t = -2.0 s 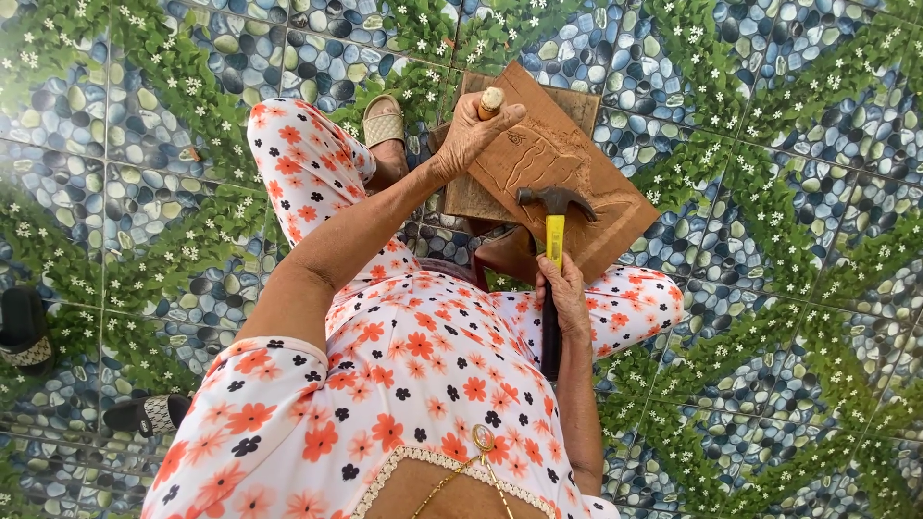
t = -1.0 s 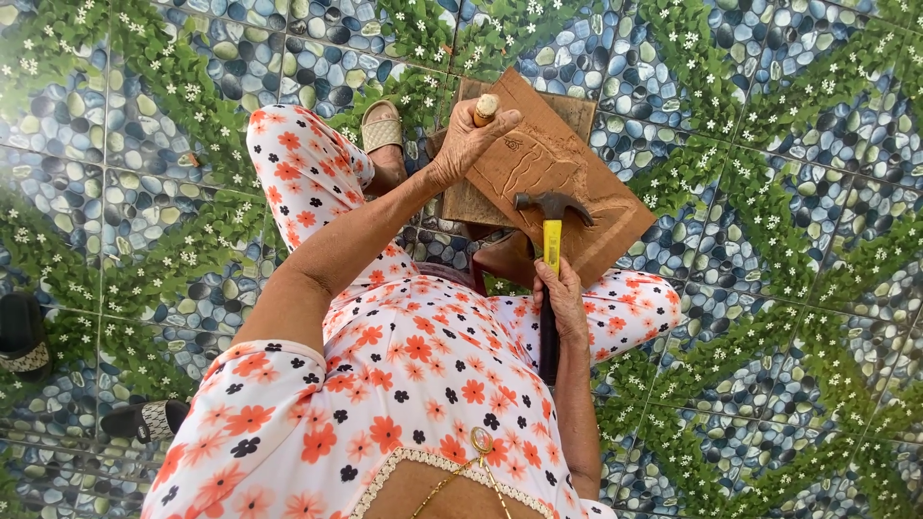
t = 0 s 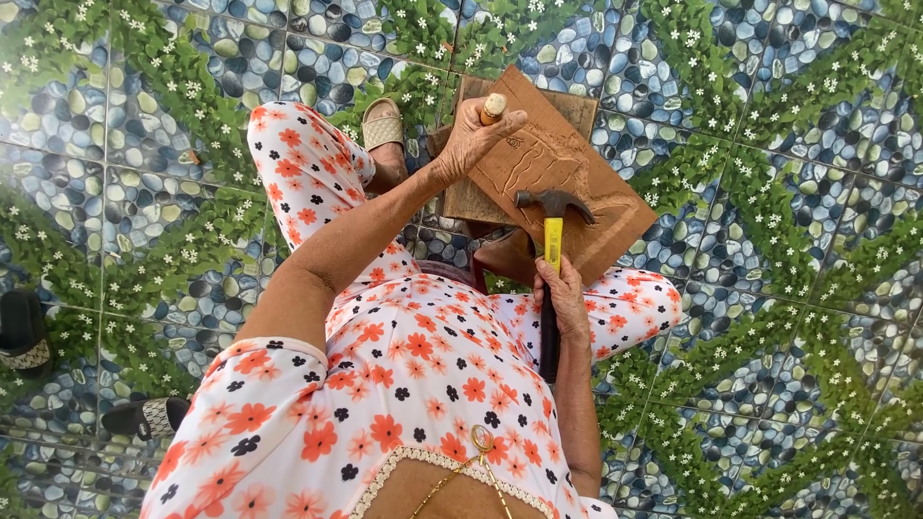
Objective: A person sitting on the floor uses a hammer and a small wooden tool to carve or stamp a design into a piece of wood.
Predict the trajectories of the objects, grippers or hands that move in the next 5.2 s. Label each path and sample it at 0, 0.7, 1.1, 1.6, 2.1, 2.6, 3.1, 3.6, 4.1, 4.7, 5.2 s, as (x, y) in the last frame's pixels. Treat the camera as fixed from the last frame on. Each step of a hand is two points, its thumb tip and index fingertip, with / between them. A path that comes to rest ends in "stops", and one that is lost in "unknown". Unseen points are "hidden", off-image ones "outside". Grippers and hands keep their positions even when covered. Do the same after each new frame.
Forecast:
yellow-handled claw hammer: (554, 247) (577, 222) (623, 158) (629, 159) (614, 127) (630, 128) (651, 136) (659, 143) (657, 157) (651, 174) (624, 171)
wooden-handled chisel: (490, 114) (489, 112) (491, 116) (499, 118) (494, 120) (497, 128) (497, 128) (493, 131) stops
left hand: (524, 116)/(487, 129) (524, 118)/(507, 131) (524, 119)/(506, 129) (531, 122)/(511, 129) (525, 124)/(502, 133) (531, 140)/(512, 139) (524, 137)/(501, 143) (523, 131)/(496, 143) (525, 140)/(503, 149) (522, 143)/(508, 151) (519, 138)/(498, 146)
right hand: (540, 260)/(541, 263) (568, 238)/(563, 237) (611, 185)/(605, 179) (616, 180)/(616, 173) (608, 152)/(622, 142) (624, 157)/(633, 143) (642, 160)/(645, 150) (645, 166)/(655, 157) (647, 186)/(653, 173) (633, 192)/(644, 175) (613, 193)/(628, 184)

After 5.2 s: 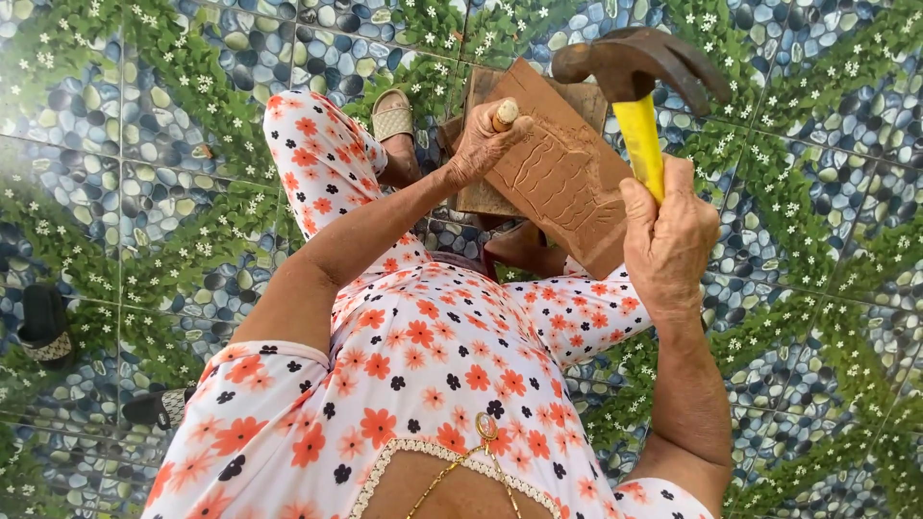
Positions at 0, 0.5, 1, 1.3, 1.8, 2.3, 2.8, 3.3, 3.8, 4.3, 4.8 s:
yellow-handled claw hammer: (645, 156) (601, 165) (611, 173) (670, 160) (672, 155) (679, 163) (680, 163) (667, 140) (647, 141) (610, 136) (581, 139)
right hand: (633, 179)/(648, 169) (596, 188)/(610, 179) (596, 193)/(616, 175) (652, 181)/(670, 167) (650, 176)/(668, 161) (663, 182)/(673, 169) (659, 188)/(675, 173) (651, 171)/(671, 156) (639, 167)/(657, 162) (607, 155)/(630, 158) (581, 163)/(608, 159)

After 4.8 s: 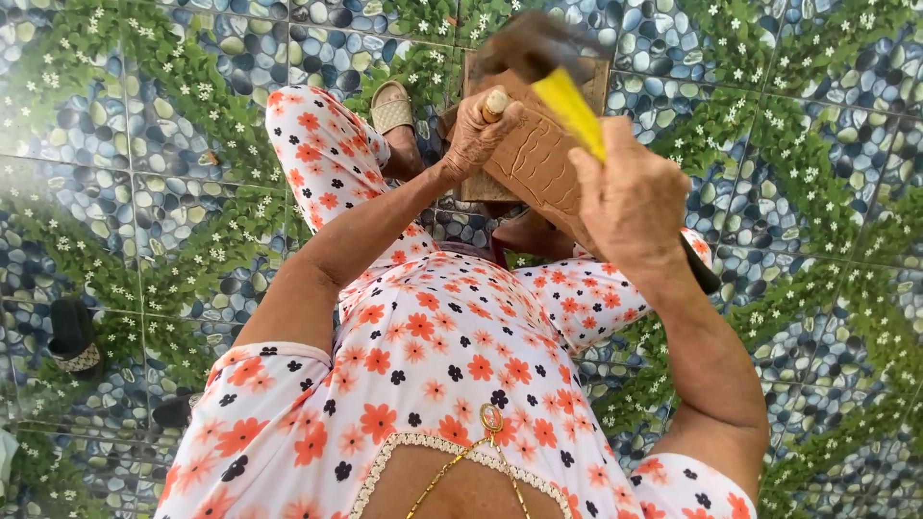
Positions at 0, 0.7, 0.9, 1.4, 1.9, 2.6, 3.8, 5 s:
yellow-handled claw hammer: (577, 120) (632, 133) (596, 151) (610, 147) (625, 164) (636, 170) (609, 140) (585, 192)
right hand: (578, 144)/(606, 138) (623, 160)/(647, 148) (587, 174)/(611, 157) (593, 161)/(614, 140) (616, 185)/(629, 186) (618, 185)/(629, 167) (611, 163)/(623, 157) (582, 211)/(597, 217)

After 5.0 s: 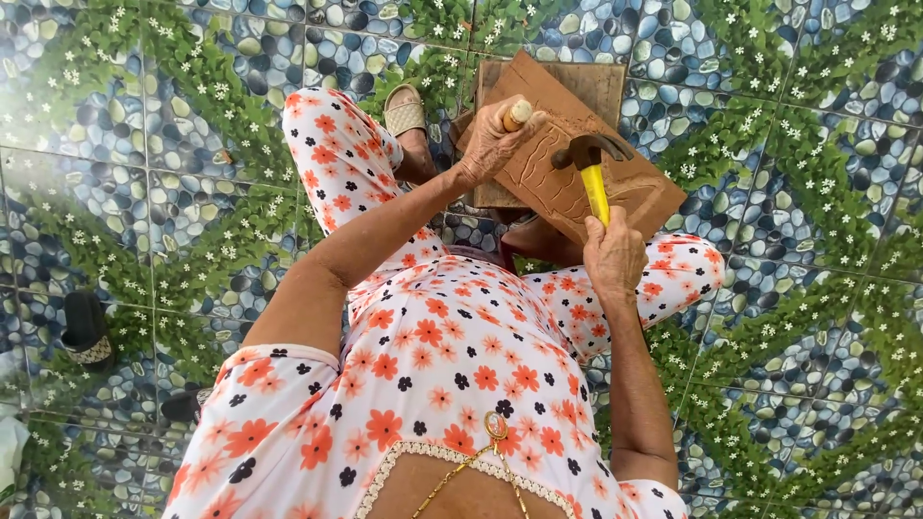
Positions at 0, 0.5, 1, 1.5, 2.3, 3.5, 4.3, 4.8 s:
yellow-handled claw hammer: (596, 198) (595, 196) (593, 195) (593, 195) (646, 166) (607, 127) (637, 91) (624, 109)
left hand: (543, 116)/(518, 130) (540, 122)/(518, 125) (534, 109)/(501, 114) (531, 113)/(508, 115) (533, 116)/(511, 120) (527, 115)/(501, 128) stops
right hand: (592, 217)/(607, 222) (588, 217)/(606, 219) (587, 217)/(604, 218) (587, 217)/(604, 219) (634, 187)/(649, 182) (593, 153)/(613, 131) (635, 130)/(648, 119) (619, 132)/(643, 124)

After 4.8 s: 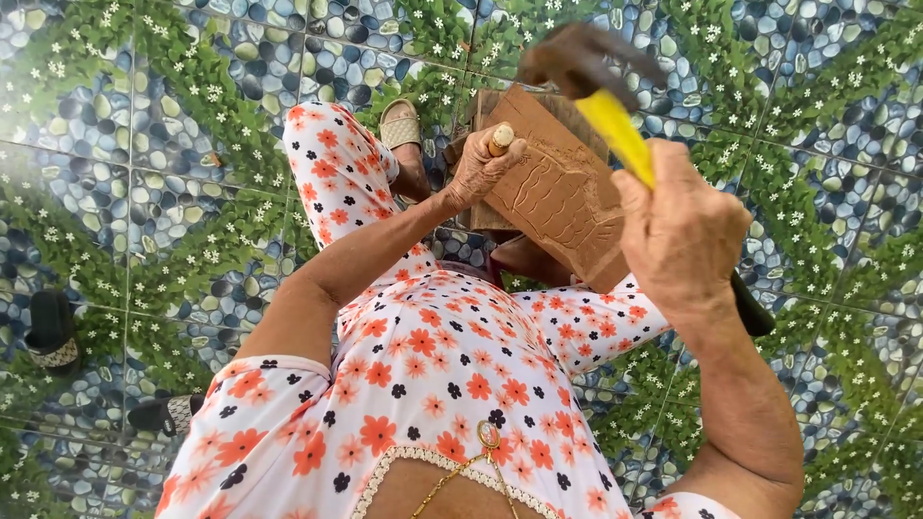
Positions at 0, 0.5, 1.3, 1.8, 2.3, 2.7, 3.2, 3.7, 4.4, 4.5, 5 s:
yellow-handled claw hammer: (625, 144) (629, 132) (655, 187) (671, 198) (727, 229) (745, 230) (665, 179) (668, 181) (765, 153) (849, 154) (844, 159)
wooden-handled chisel: (498, 146) (491, 142) (491, 143) (513, 142) (583, 140) (575, 138) (577, 149) stops
carved wooden board: (561, 192) (561, 192) (561, 189) (568, 200) (618, 215) (625, 222) stops
left hand: (523, 142)/(503, 155) (523, 144)/(505, 153) (530, 148)/(511, 154) (544, 144)/(524, 155) (609, 145)/(581, 153) (602, 144)/(579, 153) (605, 151)/(582, 159) (604, 153)/(578, 162) stops
right hand: (619, 166)/(641, 159) (630, 158)/(645, 158) (636, 212)/(642, 201) (641, 227)/(657, 212) (692, 252)/(709, 240) (711, 254)/(728, 242) (682, 193)/(687, 202) (662, 196)/(690, 202) (747, 173)/(763, 188) (790, 174)/(796, 175) (816, 187)/(821, 190)

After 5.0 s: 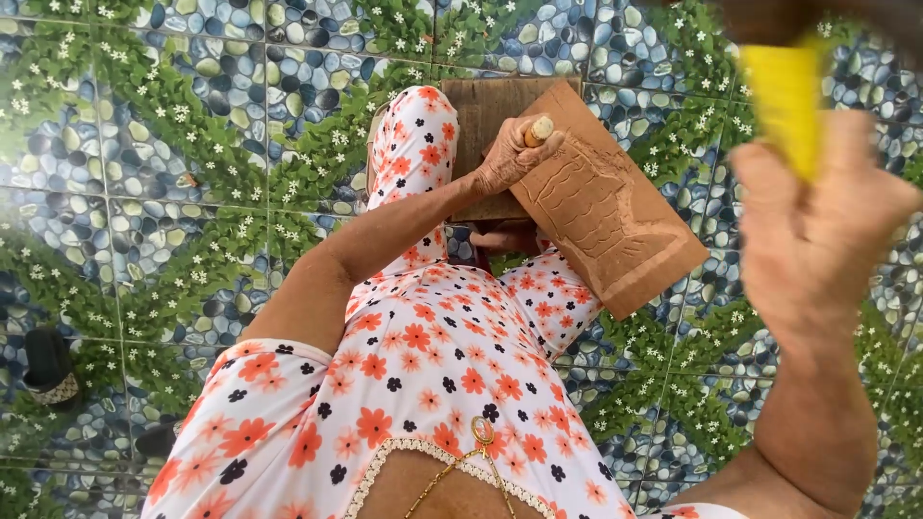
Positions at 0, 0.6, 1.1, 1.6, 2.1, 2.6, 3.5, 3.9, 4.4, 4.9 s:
yellow-handled claw hammer: (789, 115) (693, 129) (618, 157) (632, 157) (645, 151) (608, 165) (702, 113) (625, 142) (612, 163) (683, 204)
wooden-handled chisel: (535, 136) (531, 130) (531, 129) (532, 137) (529, 134) (527, 135) (529, 132) (534, 141) (530, 147) (462, 111)
left hand: (562, 136)/(537, 149) (560, 131)/(534, 144) (560, 135)/(565, 100) (567, 139)/(538, 148) (563, 137)/(535, 147) (562, 136)/(544, 144) (561, 131)/(535, 145) (564, 143)/(540, 152) (566, 151)/(547, 154) (481, 93)/(476, 111)
right hand: (765, 146)/(770, 149) (673, 150)/(702, 166) (608, 176)/(643, 185) (627, 174)/(654, 186) (636, 176)/(662, 183) (610, 181)/(642, 187) (680, 145)/(699, 163) (626, 164)/(644, 178) (638, 172)/(653, 165) (667, 223)/(659, 234)

